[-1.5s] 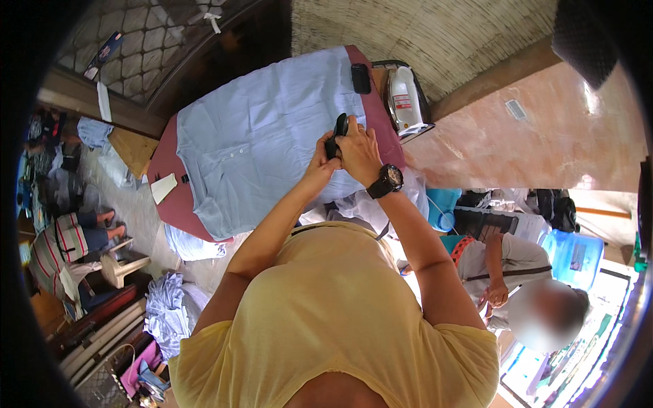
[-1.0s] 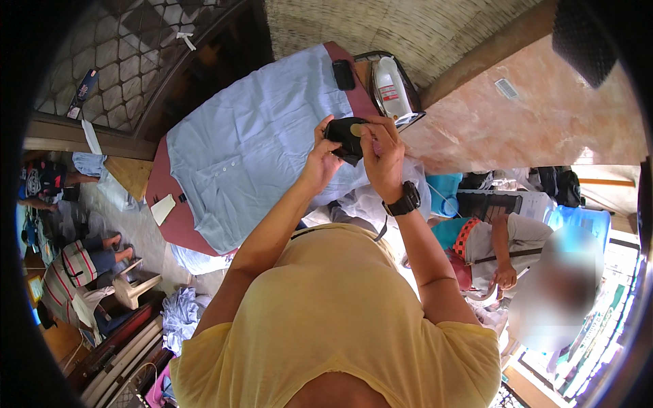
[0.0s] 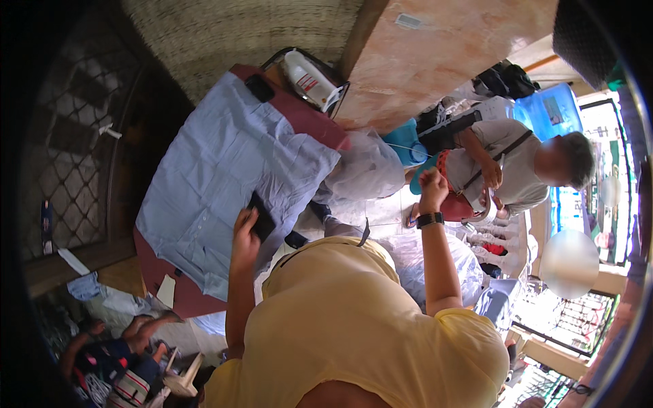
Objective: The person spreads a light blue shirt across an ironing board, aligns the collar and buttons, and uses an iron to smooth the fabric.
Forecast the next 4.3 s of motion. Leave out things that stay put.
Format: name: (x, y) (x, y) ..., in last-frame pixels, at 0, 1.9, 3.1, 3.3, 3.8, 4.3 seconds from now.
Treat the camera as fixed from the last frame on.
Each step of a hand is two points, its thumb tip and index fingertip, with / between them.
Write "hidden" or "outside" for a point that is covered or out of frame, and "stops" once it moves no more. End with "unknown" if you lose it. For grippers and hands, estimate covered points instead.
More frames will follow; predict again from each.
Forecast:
left hand: (253, 213)/(256, 209) (300, 267)/(301, 264) (315, 274)/(318, 270) (317, 275)/(320, 271) (267, 264)/(260, 259) (285, 152)/(279, 129)
right hand: (434, 169)/(430, 170) (330, 159)/(329, 146) (280, 140)/(277, 137) (280, 137)/(279, 135) (292, 129)/(292, 126) (293, 128)/(291, 127)

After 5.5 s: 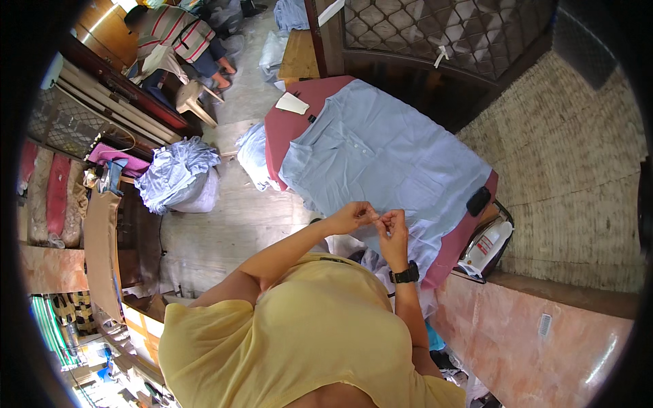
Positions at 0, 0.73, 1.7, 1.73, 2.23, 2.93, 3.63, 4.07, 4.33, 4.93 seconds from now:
black mobile phone: (479, 201) (479, 201) (479, 201) (479, 201) (483, 199) (274, 208) (268, 245) hidden hidden hidden
left hand: (374, 219)/(374, 219) (322, 7)/(322, 7) (294, 115)/(286, 107) (292, 125)/(284, 118) (301, 190)/(300, 183) (277, 217)/(276, 206) (274, 247)/(282, 242) (285, 241)/(288, 239) (287, 245)/(291, 240) (278, 250)/(277, 245)
right hand: (377, 221)/(387, 217) (363, 206)/(373, 202) (426, 271)/(437, 274) (429, 268)/(441, 271) (472, 200)/(484, 208) (301, 232)/(306, 211) (413, 260)/(420, 257) (421, 271)/(433, 272) (419, 271)/(429, 274) (402, 195)/(410, 187)

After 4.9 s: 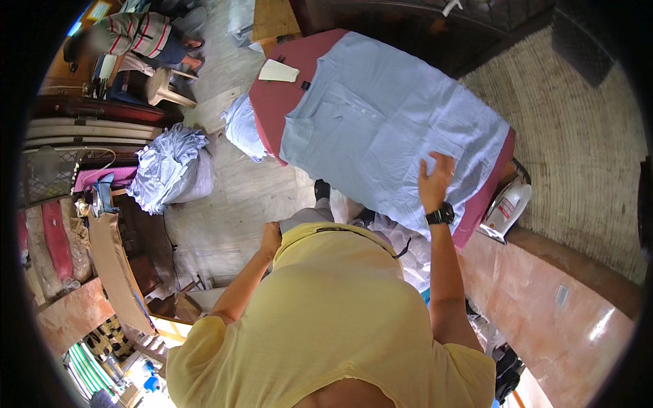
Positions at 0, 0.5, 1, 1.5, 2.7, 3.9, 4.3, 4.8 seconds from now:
light blue shirt: (390, 131) (390, 131) (399, 139) (395, 138) (398, 146) (401, 148) stops
left hand: (293, 232)/(291, 227) (262, 215)/(269, 211) (294, 121)/(288, 108) (278, 126)/(276, 116) (482, 171)/(485, 166) (482, 156)/(487, 159) (493, 134)/(503, 140) (491, 117)/(500, 123)
right hand: (422, 162)/(431, 154) (337, 141)/(342, 127) (448, 236)/(454, 242) (456, 236)/(463, 239) (439, 219)/(447, 219) (452, 232)/(458, 230) (457, 232)/(459, 235) (451, 235)/(451, 240)

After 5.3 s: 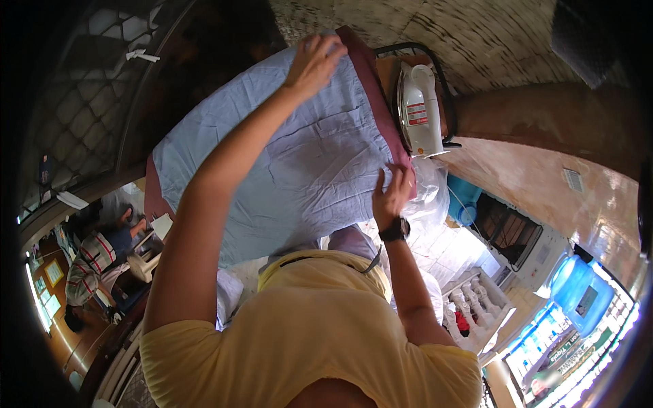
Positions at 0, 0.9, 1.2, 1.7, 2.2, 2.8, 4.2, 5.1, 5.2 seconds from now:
black thread snips: hidden (154, 217) (153, 211) (136, 223) (243, 200) (243, 183) (225, 190) (220, 192) (220, 192)
left hand: (334, 60)/(343, 50) (174, 235)/(163, 239) (164, 202)/(156, 202) (142, 211)/(140, 212) (217, 197)/(213, 194) (227, 188)/(215, 180) (222, 192)/(217, 189) (217, 188)/(218, 186) (217, 189)/(217, 187)
right hand: (384, 169)/(390, 164) (310, 128)/(317, 101) (270, 149)/(271, 124) (222, 220)/(215, 201) (239, 190)/(241, 189) (246, 184)/(241, 175) (232, 186)/(232, 183) (229, 186)/(228, 185) (229, 186)/(227, 184)

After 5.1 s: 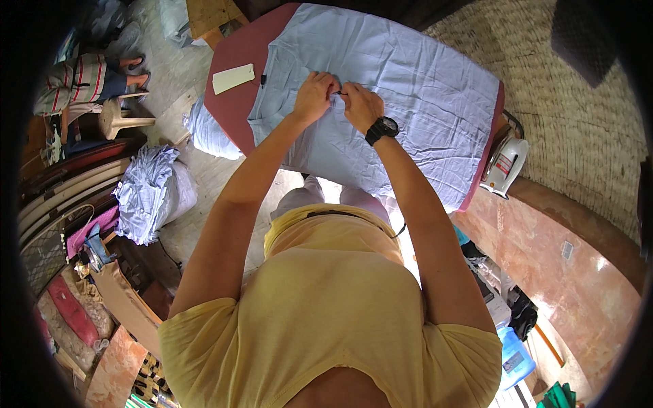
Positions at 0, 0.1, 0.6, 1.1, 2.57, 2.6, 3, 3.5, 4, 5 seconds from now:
black thread snips: (342, 93) (341, 93) (347, 91) (338, 93) (335, 93) (335, 93) (330, 92) (327, 89) (351, 75) (248, 49)
left hand: (328, 88)/(333, 87) (328, 89)/(333, 87) (328, 99)/(324, 92) (312, 93)/(319, 88) (317, 91)/(317, 89) (316, 91)/(317, 88) (310, 91)/(316, 87) (318, 88)/(320, 88) (247, 129)/(231, 119) (284, 117)/(281, 114)
right hand: (346, 96)/(347, 94) (346, 95)/(346, 93) (346, 95)/(353, 90) (338, 96)/(341, 91) (334, 96)/(339, 93) (334, 96)/(338, 93) (332, 95)/(334, 93) (330, 94)/(331, 93) (345, 76)/(347, 69) (285, 57)/(282, 45)

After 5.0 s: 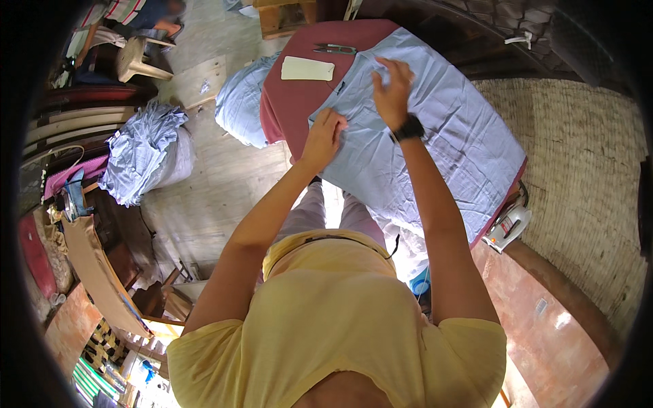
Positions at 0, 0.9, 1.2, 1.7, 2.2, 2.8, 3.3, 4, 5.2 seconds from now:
light blue shirt: (418, 138) (420, 145) (427, 153) (432, 155) (453, 164) (449, 163) (446, 160) (444, 159) (435, 151)
white clothes iron: (507, 226) (507, 226) (507, 226) (507, 226) (507, 226) (475, 261) (470, 247) (478, 246) (496, 208)
left hand: (346, 129)/(345, 126) (304, 137)/(294, 132) (347, 134)/(343, 124) (469, 214)/(485, 205) (470, 220)/(485, 214) (484, 198)/(491, 199) (486, 190)/(491, 187) (491, 181)/(497, 178) (407, 125)/(408, 118)
right hand: (374, 74)/(377, 61) (454, 242)/(457, 248) (451, 246)/(454, 249) (440, 247)/(437, 251) (504, 229)/(513, 232) (479, 254)/(477, 261) (474, 241)/(471, 246) (488, 238)/(479, 243) (507, 193)/(500, 203)

